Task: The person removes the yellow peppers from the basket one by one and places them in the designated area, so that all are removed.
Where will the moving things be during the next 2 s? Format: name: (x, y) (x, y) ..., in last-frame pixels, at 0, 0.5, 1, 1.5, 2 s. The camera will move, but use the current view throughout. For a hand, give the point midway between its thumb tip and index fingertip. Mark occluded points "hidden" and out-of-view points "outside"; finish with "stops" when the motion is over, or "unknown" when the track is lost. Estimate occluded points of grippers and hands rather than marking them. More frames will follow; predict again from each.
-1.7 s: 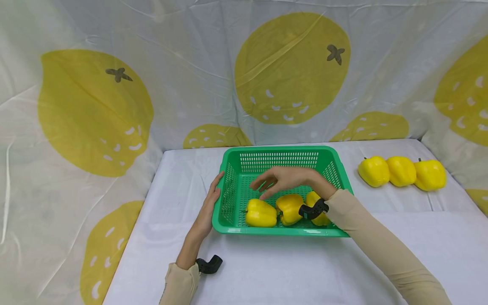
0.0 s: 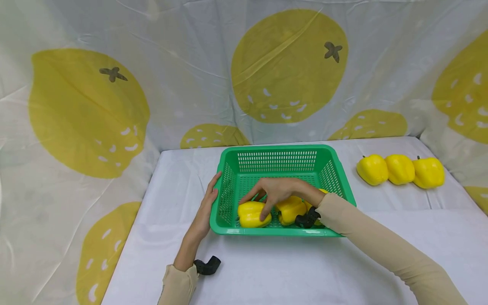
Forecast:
yellow bell pepper: (254, 215) (254, 215) (254, 209) (258, 190) hidden
right hand: (243, 213) (244, 215) (244, 208) (250, 187) unknown

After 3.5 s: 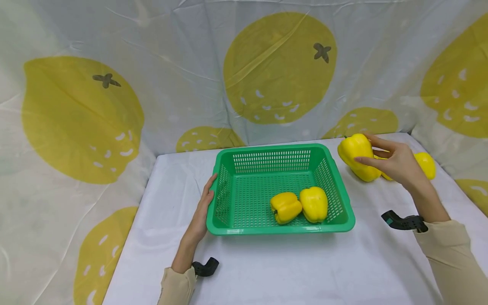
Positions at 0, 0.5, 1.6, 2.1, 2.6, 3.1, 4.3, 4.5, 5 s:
yellow bell pepper: (355, 152) (350, 164) (369, 189) (381, 196) stops
right hand: (356, 145) (349, 159) (370, 185) (383, 190) (385, 190) (383, 179) (287, 148) (276, 154) (267, 169)

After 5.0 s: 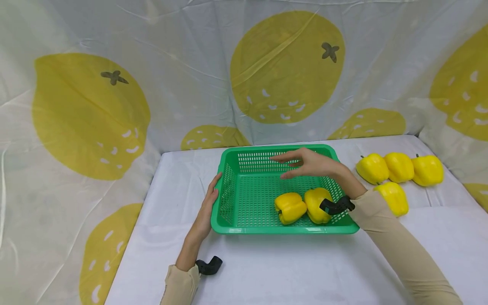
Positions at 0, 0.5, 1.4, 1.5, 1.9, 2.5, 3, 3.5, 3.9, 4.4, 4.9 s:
orange-yellow bell pepper: (291, 208) (291, 208) (291, 208) (290, 208) (289, 209) (288, 210) (286, 204) (280, 186) (288, 164) (326, 149) (375, 156)
right hand: (272, 169) (276, 186) (280, 204) (280, 204) (278, 206) (278, 209) (275, 203) (273, 181) (285, 158) (327, 143) (380, 149)

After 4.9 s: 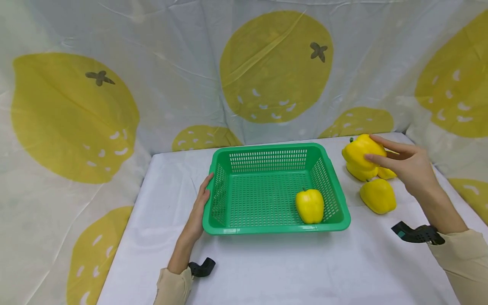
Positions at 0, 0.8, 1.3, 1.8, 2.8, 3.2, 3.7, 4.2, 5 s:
orange-yellow bell pepper: (364, 153) (416, 179) (410, 190) stops
right hand: (368, 147) (423, 171) (414, 182) (411, 184) (418, 173) (382, 154) (329, 139) (290, 145) (278, 179)

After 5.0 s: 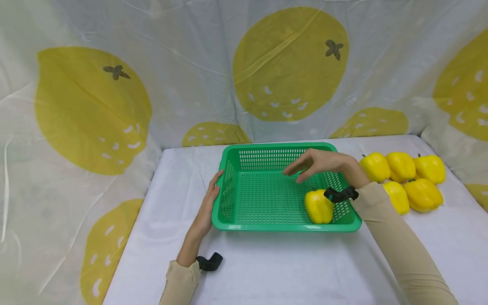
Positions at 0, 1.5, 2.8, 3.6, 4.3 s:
yellow bell pepper: (319, 206) (304, 196) (280, 186) (279, 184) (277, 180)
right hand: (287, 178) (290, 190) (269, 175) (274, 180) (269, 178)

